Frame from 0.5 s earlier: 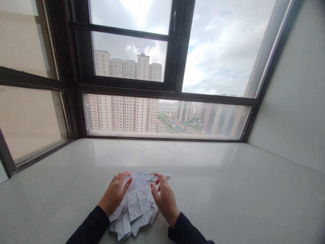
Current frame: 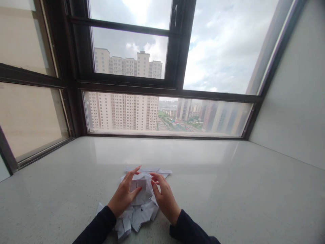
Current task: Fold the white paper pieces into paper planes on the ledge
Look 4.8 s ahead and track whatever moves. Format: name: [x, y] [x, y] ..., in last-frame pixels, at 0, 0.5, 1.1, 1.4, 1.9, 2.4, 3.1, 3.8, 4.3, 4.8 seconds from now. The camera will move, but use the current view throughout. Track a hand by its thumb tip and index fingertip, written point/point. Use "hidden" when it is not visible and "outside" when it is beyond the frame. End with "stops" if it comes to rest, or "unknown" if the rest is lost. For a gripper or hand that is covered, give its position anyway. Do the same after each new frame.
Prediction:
left hand: [139, 187]/[140, 168] [136, 179]/[136, 171] [119, 172]/[123, 171] [120, 176]/[125, 178] [136, 187]/[137, 181] [141, 194]/[145, 179] [132, 180]/[132, 168] [123, 177]/[116, 181] [122, 176]/[115, 173] unknown
right hand: [154, 183]/[149, 175] [150, 185]/[145, 182] [167, 176]/[166, 166] [168, 176]/[166, 171] [165, 173]/[168, 167] [163, 173]/[163, 169] [153, 182]/[152, 176] [158, 182]/[158, 174] [160, 178]/[158, 175] [158, 179]/[155, 176]

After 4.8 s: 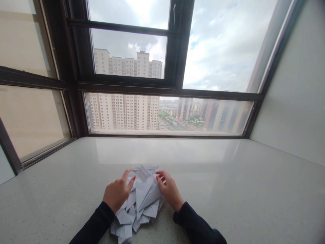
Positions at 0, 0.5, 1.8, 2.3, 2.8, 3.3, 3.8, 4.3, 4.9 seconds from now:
pile of folded white paper pieces: [138, 201] [138, 195] [98, 185] [95, 187] [97, 184] stops
right hand: [158, 178]/[155, 174] [166, 173]/[162, 169] [167, 174]/[163, 170] [167, 174]/[162, 170] [167, 177]/[161, 171] [164, 179]/[158, 176] [161, 187]/[156, 193] [158, 192]/[154, 195] [157, 192]/[154, 197]

